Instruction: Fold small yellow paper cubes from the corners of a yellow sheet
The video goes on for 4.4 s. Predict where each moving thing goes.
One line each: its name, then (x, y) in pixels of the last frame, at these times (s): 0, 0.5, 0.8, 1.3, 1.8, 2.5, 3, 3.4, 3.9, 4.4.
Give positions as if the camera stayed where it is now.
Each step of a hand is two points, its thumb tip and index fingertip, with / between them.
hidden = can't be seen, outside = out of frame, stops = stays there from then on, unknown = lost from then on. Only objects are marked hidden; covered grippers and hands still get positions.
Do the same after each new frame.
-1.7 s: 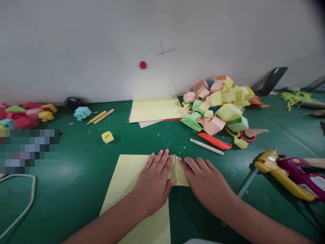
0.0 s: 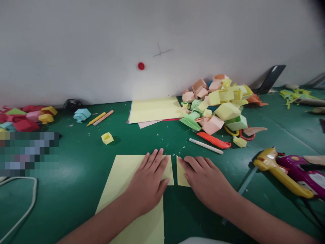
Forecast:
large yellow paper sheet: (132, 200) (126, 195) stops
small yellow paper square: (186, 172) (186, 171) (190, 166) (186, 170) (183, 169) (177, 166) (178, 164) stops
left hand: (168, 178)/(171, 157) (165, 172)/(172, 155) (175, 177)/(181, 160) (178, 181)/(184, 174) (174, 174)/(178, 173) (169, 167)/(172, 163) (173, 171)/(179, 169) (173, 171)/(178, 169) (172, 171)/(177, 169) (171, 170)/(176, 168)
right hand: (188, 173)/(179, 160) (185, 181)/(173, 162) (193, 162)/(182, 154) (189, 160)/(182, 159) (197, 182)/(182, 174) (185, 162)/(189, 167) (184, 160)/(184, 159) (184, 166)/(177, 155) (184, 166)/(176, 156) (183, 166)/(178, 159)

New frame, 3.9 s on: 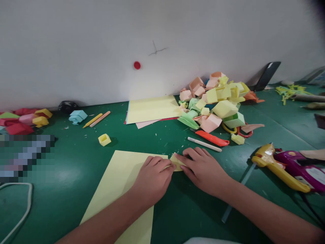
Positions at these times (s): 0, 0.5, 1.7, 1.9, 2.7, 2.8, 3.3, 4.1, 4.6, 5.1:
left hand: (171, 171)/(177, 168) (171, 170)/(175, 167) (168, 169)/(173, 164) (168, 168)/(173, 164) (168, 169)/(173, 165) (168, 169)/(173, 164) (167, 170)/(174, 167) (156, 174)/(161, 177) (158, 174)/(164, 177) (162, 174)/(172, 171)

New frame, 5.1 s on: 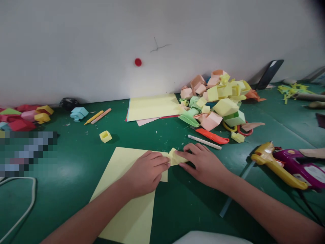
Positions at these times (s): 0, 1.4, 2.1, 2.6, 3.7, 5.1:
small yellow paper square: (174, 158) (175, 158) (175, 158) (176, 158) (176, 158) (178, 165)
left hand: (162, 171)/(172, 167) (162, 168)/(172, 168) (161, 168)/(170, 167) (163, 170)/(171, 168) (163, 165)/(166, 156) (166, 174)/(173, 171)
right hand: (182, 163)/(176, 153) (195, 160)/(199, 167) (195, 160)/(196, 163) (197, 164)/(199, 166) (195, 162)/(192, 159) (192, 162)/(183, 167)

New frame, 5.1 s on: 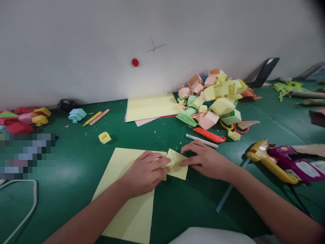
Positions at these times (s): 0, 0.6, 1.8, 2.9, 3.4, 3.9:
left hand: (164, 173)/(171, 170) (165, 173)/(172, 168) (166, 173)/(171, 169) (168, 175)/(167, 173) (163, 161)/(159, 165) (165, 164)/(165, 157)
right hand: (189, 161)/(181, 165) (188, 166)/(180, 166) (185, 175)/(175, 173) (188, 168)/(186, 172) (188, 154)/(187, 158) (185, 162)/(184, 161)

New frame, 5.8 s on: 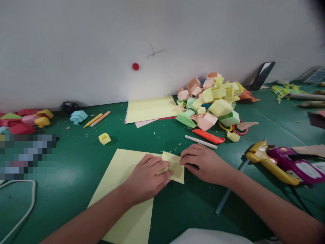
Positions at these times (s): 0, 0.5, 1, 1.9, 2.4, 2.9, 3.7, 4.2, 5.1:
small yellow paper square: (173, 167) (171, 163) (171, 162) (171, 161) (171, 161) (171, 161) (173, 163) (173, 172) (175, 169)
left hand: (169, 178)/(173, 174) (169, 175)/(170, 167) (169, 175)/(171, 168) (168, 178)/(175, 175) (169, 179)/(175, 175) (169, 177)/(171, 167) (163, 161)/(161, 164) (163, 166)/(169, 160) (164, 171)/(178, 165)
right hand: (185, 164)/(181, 166) (182, 180)/(178, 171) (179, 175)/(178, 175) (180, 167)/(180, 169) (179, 167)/(176, 167) (180, 169)/(178, 174) (181, 161)/(182, 158) (187, 162)/(177, 164) (187, 158)/(177, 159)

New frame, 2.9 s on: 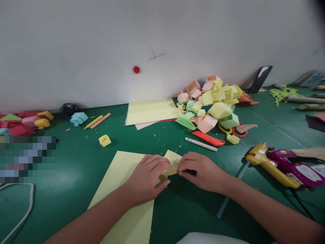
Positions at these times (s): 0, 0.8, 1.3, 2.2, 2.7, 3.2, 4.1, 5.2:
small yellow paper square: (172, 163) (174, 166) (173, 174) (176, 171) (171, 167) stops
left hand: (170, 180)/(171, 169) (163, 164)/(162, 166) (163, 168)/(170, 162) (164, 174)/(179, 167) (156, 166)/(171, 163) (163, 174)/(170, 168) stops
right hand: (181, 172)/(179, 177) (182, 163)/(182, 160) (187, 164)/(177, 166) (188, 160)/(178, 161) (183, 164)/(175, 163) (181, 171)/(173, 170) (182, 172)/(177, 175) (182, 174)/(176, 176)

